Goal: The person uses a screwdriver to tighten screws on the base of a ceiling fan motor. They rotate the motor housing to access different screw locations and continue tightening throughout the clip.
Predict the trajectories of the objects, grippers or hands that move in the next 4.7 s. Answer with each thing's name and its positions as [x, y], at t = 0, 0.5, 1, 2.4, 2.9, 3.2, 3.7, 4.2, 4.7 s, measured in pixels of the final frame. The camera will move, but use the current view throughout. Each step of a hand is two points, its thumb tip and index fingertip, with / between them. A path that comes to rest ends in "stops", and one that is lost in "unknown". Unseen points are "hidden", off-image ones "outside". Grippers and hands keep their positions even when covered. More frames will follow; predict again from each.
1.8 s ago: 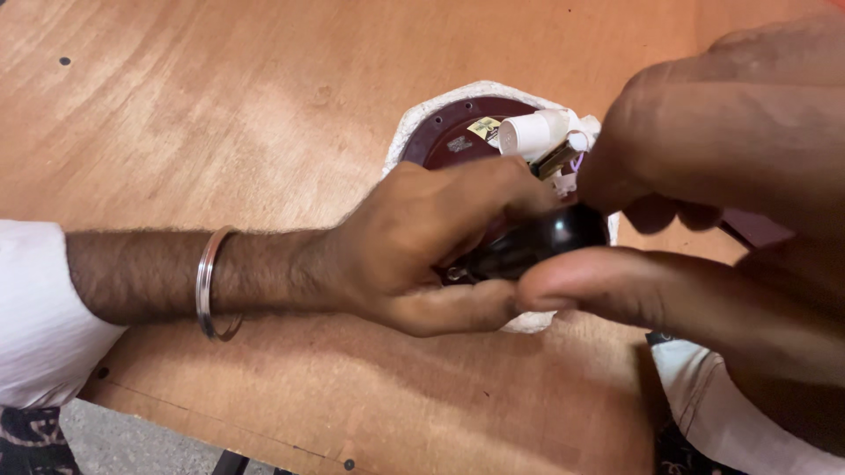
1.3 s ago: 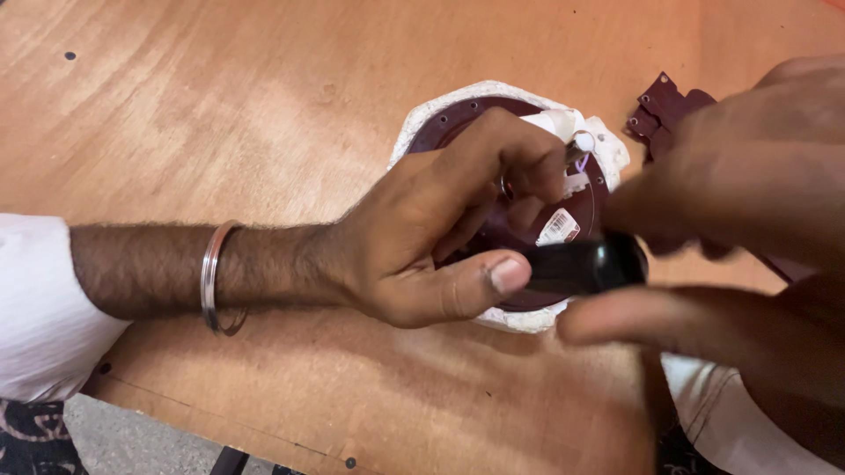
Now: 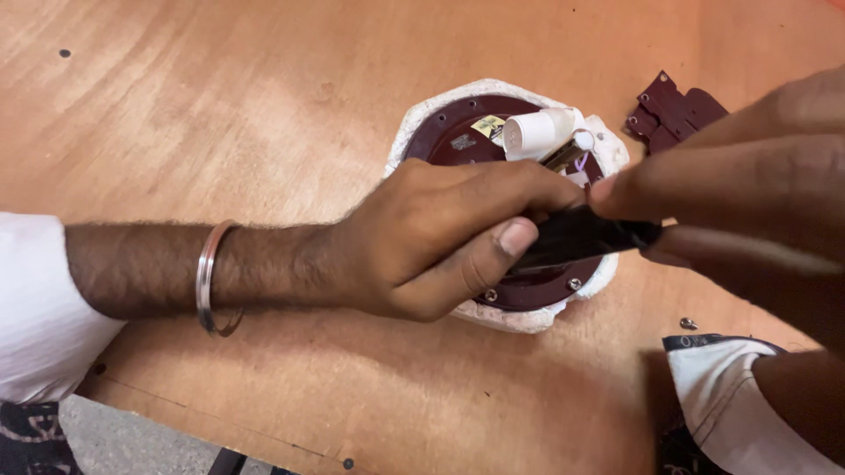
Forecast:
black-handled screwdriver: [568, 240] [554, 247] [555, 246] [554, 270] [544, 250] [550, 246] [547, 256] [543, 221] [534, 251]
left hand: [512, 225]/[554, 201] [504, 283]/[553, 220] [529, 286]/[554, 229] [509, 302]/[545, 214] [507, 280]/[550, 199] [521, 280]/[544, 190] [527, 289]/[546, 193] [529, 282]/[553, 172] [511, 291]/[542, 227]
right hand: [626, 256]/[596, 177] [612, 304]/[610, 223] [566, 297]/[571, 176] [594, 304]/[560, 208] [597, 279]/[559, 193] [605, 300]/[570, 191] [572, 315]/[534, 187] [563, 238]/[541, 163] [597, 265]/[571, 192]

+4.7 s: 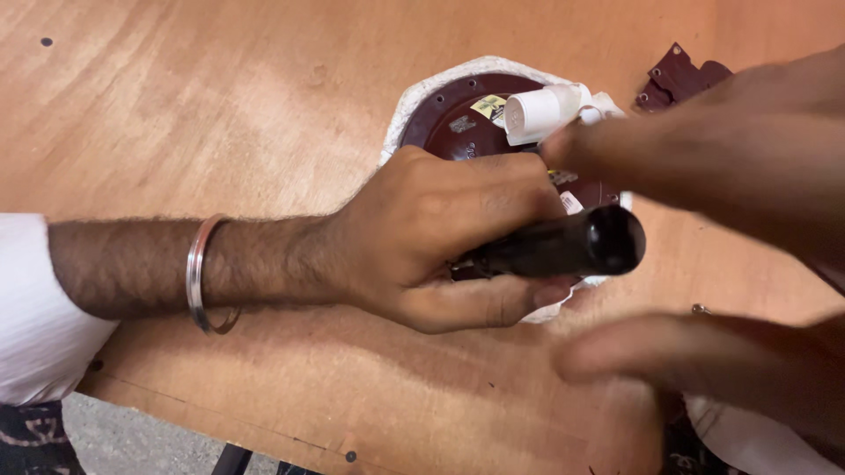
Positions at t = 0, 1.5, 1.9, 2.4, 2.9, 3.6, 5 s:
black-handled screwdriver: [548, 248] [535, 238] [545, 257] [556, 251] [554, 215] [510, 255] [548, 213]
left hand: [523, 289]/[558, 223] [533, 290]/[578, 200] [543, 303]/[575, 203] [532, 292]/[562, 206] [556, 277]/[587, 202] [523, 304]/[555, 240] [547, 280]/[553, 218]
right hand: [615, 263]/[591, 186] [588, 270]/[607, 205] [584, 277]/[601, 203] [588, 284]/[598, 205] [594, 263]/[590, 179] [521, 328]/[531, 224] [591, 237]/[567, 160]

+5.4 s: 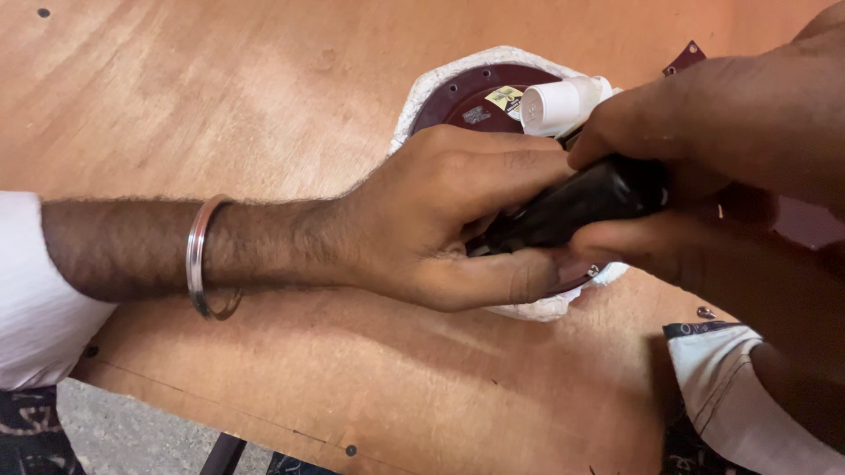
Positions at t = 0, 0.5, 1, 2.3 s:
black-handled screwdriver: [568, 207] [567, 206] [547, 196] [629, 247]
left hand: [560, 277]/[563, 224] [552, 275]/[571, 217] [545, 285]/[569, 209] [557, 300]/[586, 233]
right hand: [610, 239]/[583, 157] [607, 235]/[590, 152] [558, 263]/[602, 188] [684, 267]/[630, 193]

